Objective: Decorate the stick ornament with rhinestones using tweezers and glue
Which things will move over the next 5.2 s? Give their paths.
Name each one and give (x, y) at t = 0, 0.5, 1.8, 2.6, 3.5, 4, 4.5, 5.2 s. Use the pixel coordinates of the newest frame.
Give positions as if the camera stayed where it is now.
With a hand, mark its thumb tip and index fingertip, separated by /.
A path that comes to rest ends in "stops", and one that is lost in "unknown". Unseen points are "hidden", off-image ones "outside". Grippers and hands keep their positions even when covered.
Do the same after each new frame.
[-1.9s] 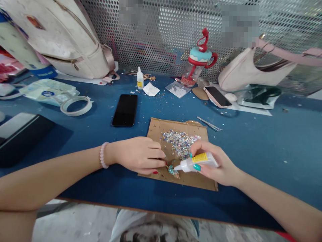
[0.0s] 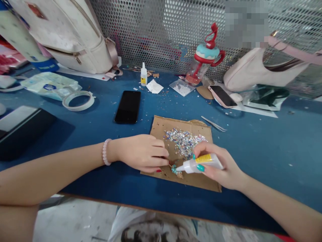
large glue bottle with yellow label: (201, 163) (201, 162) (206, 160) (219, 150) (224, 149) (249, 104) (240, 111) (242, 113)
gold stick ornament with turquoise head: (175, 170) (175, 169) (174, 170) (174, 169) (176, 147) (154, 106) (152, 102) (176, 150)
left hand: (160, 170)/(167, 164) (161, 169)/(167, 164) (160, 169)/(167, 163) (161, 159)/(163, 159) (161, 147)/(164, 151) (153, 114)/(151, 118) (152, 112)/(149, 116) (162, 149)/(165, 151)
right hand: (202, 165)/(198, 161) (201, 165)/(198, 160) (203, 162)/(203, 159) (223, 162)/(208, 141) (209, 157)/(208, 142) (235, 111)/(245, 102) (229, 115)/(236, 106) (228, 117)/(231, 108)

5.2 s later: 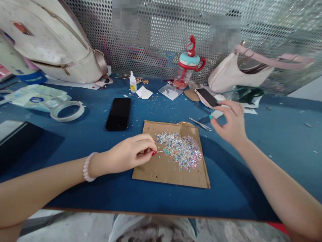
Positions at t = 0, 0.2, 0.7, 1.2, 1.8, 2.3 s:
gold stick ornament with turquoise head: (165, 152) (165, 156) (166, 156) (166, 158) (164, 155) (159, 155)
white tissue: (144, 93) (144, 93) (144, 93) (141, 92) (154, 123) hidden
right hand: (212, 117)/(213, 109) (204, 124)/(200, 120) (189, 120)/(183, 119) (147, 96)/(145, 97) (168, 133)/(168, 136) unknown

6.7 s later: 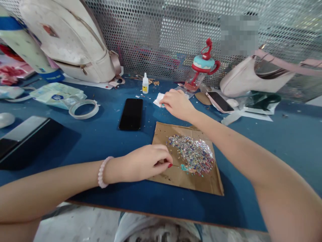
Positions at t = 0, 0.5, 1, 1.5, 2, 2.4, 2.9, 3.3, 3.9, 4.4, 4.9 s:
gold stick ornament with turquoise head: (183, 167) (180, 168) (180, 177) stops
metal tweezers: hidden hidden (210, 127) (213, 129) (223, 131) (207, 156) (220, 168) (219, 186) (215, 185) (213, 183) (217, 184)
left hand: (168, 163)/(171, 167) (168, 164)/(169, 167) (167, 170)/(165, 173) (163, 172)/(165, 175) (164, 169)/(162, 172) stops
right hand: (165, 102)/(162, 106) (194, 118)/(187, 118) (216, 130)/(213, 130) (222, 131)/(218, 132) (218, 135)/(216, 132) (199, 159)/(198, 158) (209, 171)/(212, 173) (213, 182)/(210, 184) (209, 181)/(207, 183) (205, 180)/(202, 181) (205, 184)/(205, 192)

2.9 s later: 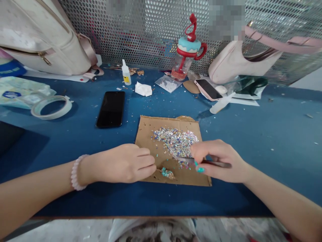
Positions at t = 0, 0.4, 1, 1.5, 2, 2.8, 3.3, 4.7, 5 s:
metal tweezers: (204, 161) (204, 180) (199, 179) (197, 177) (200, 179) (196, 174) (195, 172) (188, 162) (187, 162)
right hand: (194, 164)/(196, 167) (199, 175)/(195, 178) (195, 174)/(192, 177) (191, 173)/(187, 176) (190, 179)/(190, 187) (193, 173)/(185, 184) (193, 172)/(185, 181) (177, 168)/(178, 169) (176, 169)/(178, 170)

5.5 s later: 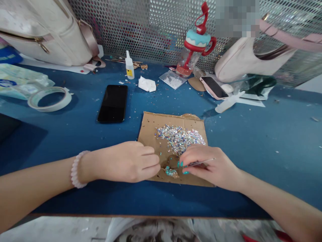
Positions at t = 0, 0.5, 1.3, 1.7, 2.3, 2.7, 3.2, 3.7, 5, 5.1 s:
large glue bottle with yellow label: (227, 104) (227, 104) (228, 102) (236, 107) (217, 153) (205, 157) (200, 158) (199, 160) stops
gold stick ornament with turquoise head: (169, 171) (168, 171) (167, 168) (167, 165) stops
metal tweezers: (196, 163) (215, 120) (213, 126) stops
left hand: (152, 166)/(153, 167) (150, 163)/(154, 166) (151, 161)/(155, 166) (152, 164)/(158, 166) (155, 165)/(157, 166) (158, 167)/(154, 166) stops
right hand: (182, 169)/(183, 170) (214, 128)/(215, 129) (219, 109)/(223, 107) (228, 121)/(229, 105) (223, 158)/(212, 145) (201, 157)/(203, 154) (198, 157)/(200, 154) (196, 160)/(198, 156) stops

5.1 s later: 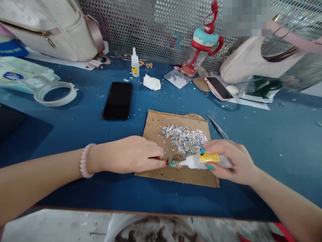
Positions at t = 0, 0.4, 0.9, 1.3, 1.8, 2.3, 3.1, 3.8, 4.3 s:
large glue bottle with yellow label: (207, 161) (209, 162) (211, 163) (209, 165) (212, 163) (209, 164) (206, 165) (207, 167) (211, 168)
right hand: (204, 160)/(205, 158) (206, 162)/(207, 160) (209, 162)/(209, 159) (208, 163)/(208, 162) (209, 162)/(210, 161) (208, 162)/(209, 160) (203, 165)/(203, 163) (205, 166)/(204, 164) (209, 167)/(207, 164)

